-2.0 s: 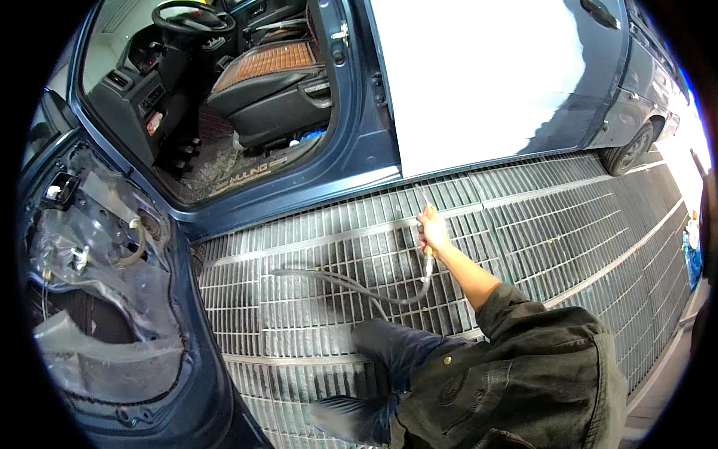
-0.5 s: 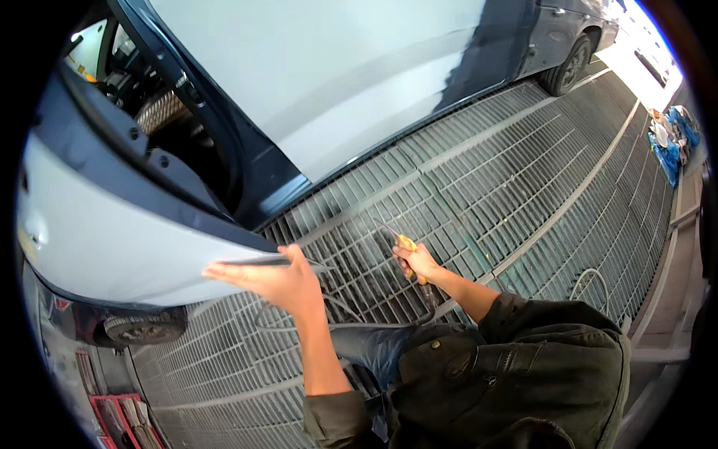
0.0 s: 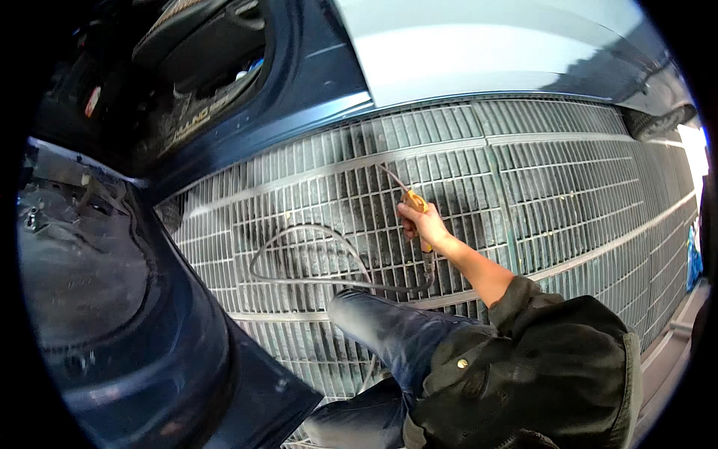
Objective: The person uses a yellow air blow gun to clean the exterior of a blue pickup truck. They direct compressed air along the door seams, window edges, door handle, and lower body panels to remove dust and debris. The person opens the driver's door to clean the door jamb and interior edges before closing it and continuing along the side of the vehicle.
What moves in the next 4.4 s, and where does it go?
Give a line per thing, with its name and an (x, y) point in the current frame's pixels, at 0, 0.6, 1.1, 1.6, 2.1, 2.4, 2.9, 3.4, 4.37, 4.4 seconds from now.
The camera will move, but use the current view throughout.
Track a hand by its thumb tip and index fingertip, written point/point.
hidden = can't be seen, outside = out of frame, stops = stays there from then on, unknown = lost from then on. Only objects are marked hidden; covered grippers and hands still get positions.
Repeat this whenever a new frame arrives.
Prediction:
yellow air blow gun: (416, 205) (419, 203) (460, 201) (483, 215) (473, 217) (471, 219) (479, 222) (481, 223) (472, 225) (471, 225)
grey air hose: (303, 281) (313, 289) (303, 258) (322, 258) (322, 255) (321, 254) (324, 256) (332, 258) stops
blue pickup driver's door: (112, 292) (185, 240) stops
left hand: outside outside (285, 259)/(286, 266) (264, 150)/(251, 151) (270, 146)/(266, 147) (317, 129)/(310, 130) (269, 146)/(262, 151) (306, 134)/(300, 138) (308, 132)/(308, 134) (309, 131)/(308, 134)
right hand: (401, 204)/(402, 216) (410, 205)/(410, 213) (453, 200)/(454, 207) (475, 211)/(479, 223) (463, 217)/(466, 226) (462, 220)/(464, 230) (471, 222)/(471, 233) (473, 223)/(474, 234) (464, 228)/(466, 237) (463, 228)/(466, 237)

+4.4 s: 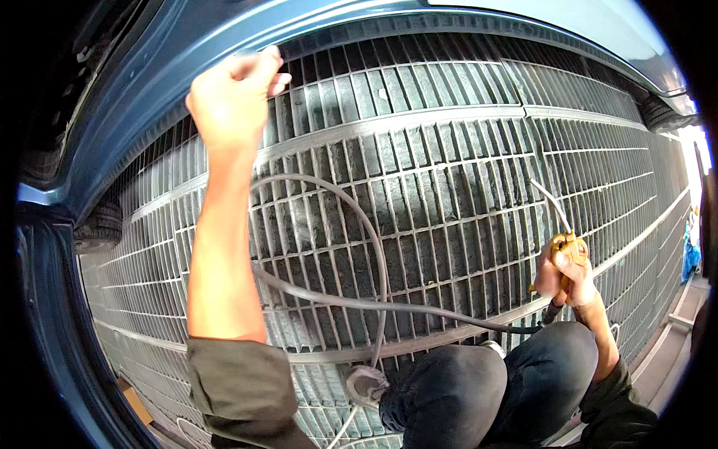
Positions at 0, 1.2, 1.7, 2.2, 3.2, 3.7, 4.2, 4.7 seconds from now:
yellow air blow gun: (567, 250) (563, 256) (571, 258) (576, 264) (569, 258) (545, 258) (565, 261) (553, 239)
grey air hose: (320, 299) (342, 302) (342, 303) (362, 309) (368, 301) (439, 311) (333, 306) (265, 277)
left hand: (274, 51)/(273, 59) (359, 19)/(330, 34) (324, 28)/(297, 44) (319, 29)/(322, 53) (287, 46)/(288, 50) (320, 40)/(321, 41) (205, 78)/(224, 85) (218, 83)/(253, 88)
right hand: (560, 256)/(549, 264) (548, 266)/(538, 276) (559, 266)/(545, 277) (565, 272)/(550, 284) (555, 270)/(544, 280) (529, 271)/(522, 282) (556, 267)/(545, 275) (538, 243)/(536, 250)

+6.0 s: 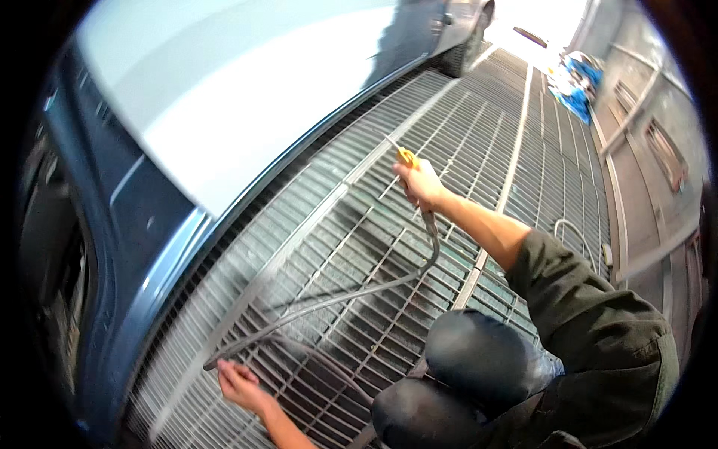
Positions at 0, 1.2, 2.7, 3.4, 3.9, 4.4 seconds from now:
yellow air blow gun: (408, 159) (577, 211) (540, 6) hidden hidden hidden
grey air hose: (292, 318) (388, 407) (559, 74) hidden hidden hidden
right hand: (395, 167)/(401, 176) (562, 222)/(565, 232) outside/(531, 6) unknown

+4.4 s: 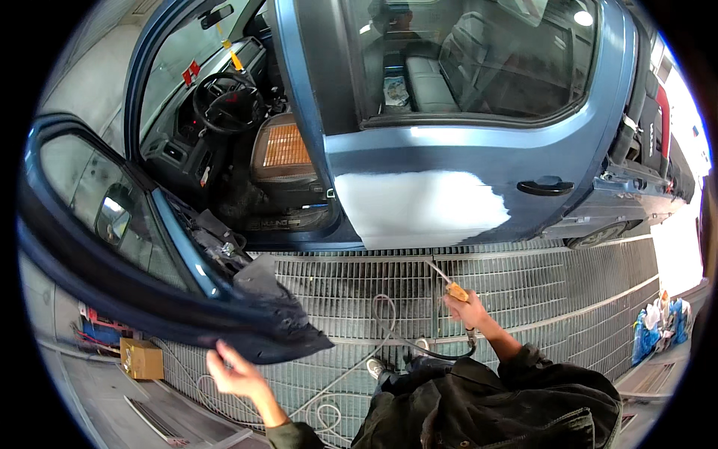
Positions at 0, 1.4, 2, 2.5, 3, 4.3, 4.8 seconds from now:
yellow air blow gun: (458, 292) (316, 223) (244, 188) (195, 190) (179, 200) (149, 210) (172, 217)
grey air hose: (384, 326) (308, 307) (250, 300) (223, 283) (200, 276) (158, 268) (179, 300)
blue pickup driver's door: (179, 253) (240, 186) stops
left hand: (220, 346)/(213, 344) (310, 406)/(304, 406) (284, 387)/(279, 385) (274, 403)/(267, 401) (244, 377)/(239, 378) (229, 381)/(226, 380) (210, 364)/(211, 364)
right hand: (445, 299)/(449, 305) (300, 225)/(311, 232) (233, 187)/(247, 198) (186, 192)/(200, 200) (169, 203)/(184, 204) (146, 213)/(151, 204) (164, 219)/(175, 215)

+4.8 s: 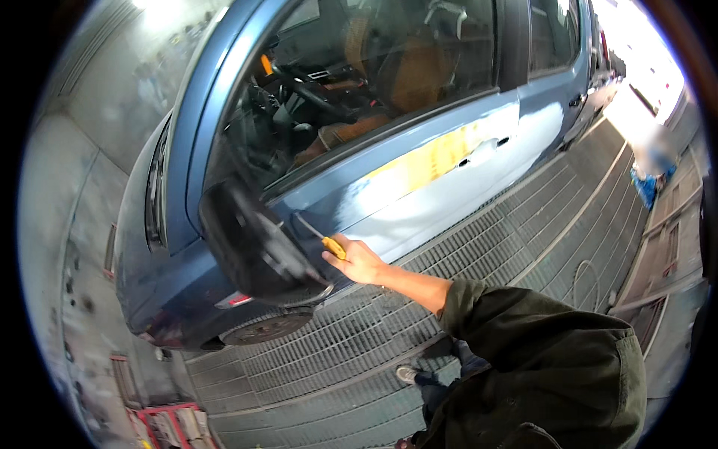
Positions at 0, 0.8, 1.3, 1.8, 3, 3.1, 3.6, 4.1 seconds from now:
yellow air blow gun: (333, 247) (519, 143) (402, 191) (362, 233) (289, 320) (276, 326) (357, 306) (433, 262)
grey air hose: (449, 337) (488, 237) (471, 268) (405, 316) (321, 365) (325, 362) (360, 340) (402, 318)
left hand: (400, 427)/(399, 426) (399, 397)/(386, 397) (407, 413)/(399, 416) (416, 430)/(411, 432) outside outside/(413, 448) outside (402, 432)/(402, 431)
right hand: (324, 255)/(331, 245) (517, 137)/(512, 151) (391, 203)/(399, 212) (351, 245)/(366, 236) (278, 325)/(289, 319) (268, 333)/(280, 326) (350, 310)/(361, 307) (425, 266)/(429, 273)

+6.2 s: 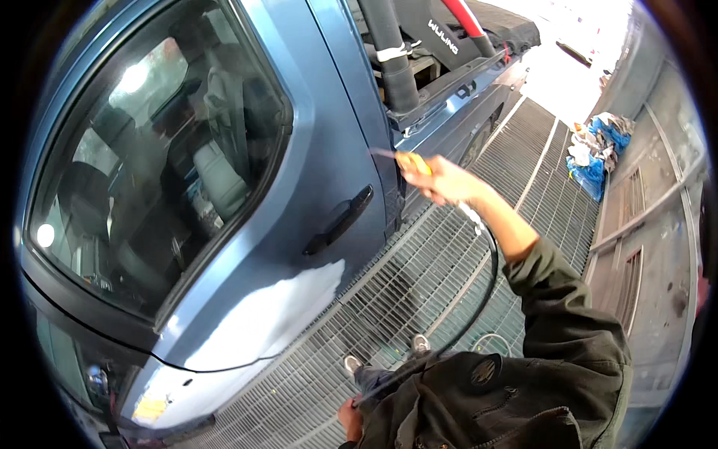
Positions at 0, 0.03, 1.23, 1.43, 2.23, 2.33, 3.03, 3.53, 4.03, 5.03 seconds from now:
yellow air blow gun: (413, 164) (422, 171) (417, 240) (400, 247) (369, 284) (378, 268) (417, 205) (348, 252) (399, 257) (361, 267)
grey air hose: (449, 346) (455, 348) (414, 425) (416, 436) (457, 401) (451, 404) (429, 379) (435, 385) (432, 418) (445, 410)
left hand: (358, 396)/(352, 407) (365, 400)/(359, 410) (412, 439)/(407, 446) outside (390, 444)/(390, 440) (385, 445)/(385, 441) (383, 436)/(381, 434) (391, 422)/(394, 424) (374, 440)/(378, 445) (384, 440)/(384, 443)
right hand: (409, 160)/(418, 172) (417, 175)/(423, 185) (410, 237)/(403, 239) (403, 233)/(398, 247) (373, 267)/(366, 287) (385, 252)/(375, 269) (414, 214)/(422, 202) (355, 258)/(363, 241) (403, 246)/(397, 256) (367, 254)/(361, 267)

